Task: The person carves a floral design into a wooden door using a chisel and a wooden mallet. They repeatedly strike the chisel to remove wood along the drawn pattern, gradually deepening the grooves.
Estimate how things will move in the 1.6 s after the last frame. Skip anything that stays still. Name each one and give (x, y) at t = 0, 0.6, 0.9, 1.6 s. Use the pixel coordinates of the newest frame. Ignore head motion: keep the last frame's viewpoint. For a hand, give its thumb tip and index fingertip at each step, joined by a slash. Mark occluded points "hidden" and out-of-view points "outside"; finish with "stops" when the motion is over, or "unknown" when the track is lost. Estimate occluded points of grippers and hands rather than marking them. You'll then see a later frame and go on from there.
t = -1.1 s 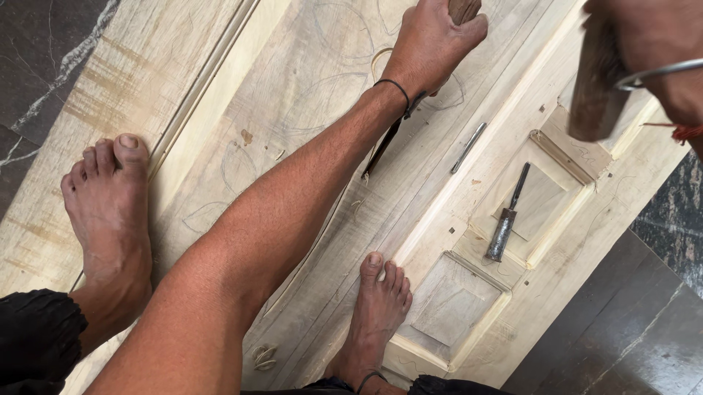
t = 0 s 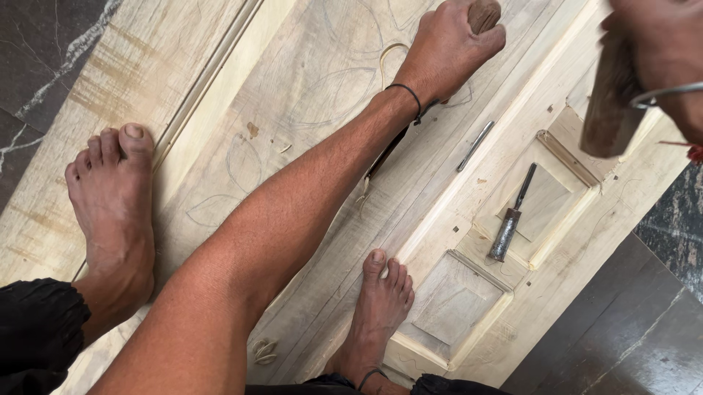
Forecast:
long chisel with wooden handle: (425, 97) (423, 103) (421, 106) (417, 108)
dark wooden mallet: (613, 97) (630, 16) (570, 25) (541, 21)
left hand: (496, 36)/(482, 29) (499, 40)/(475, 50) (494, 39)/(483, 38) (485, 45)/(472, 55)
right hand: (582, 36)/(599, 22) (573, 43)/(601, 19) (562, 53)/(593, 28) (567, 51)/(598, 8)

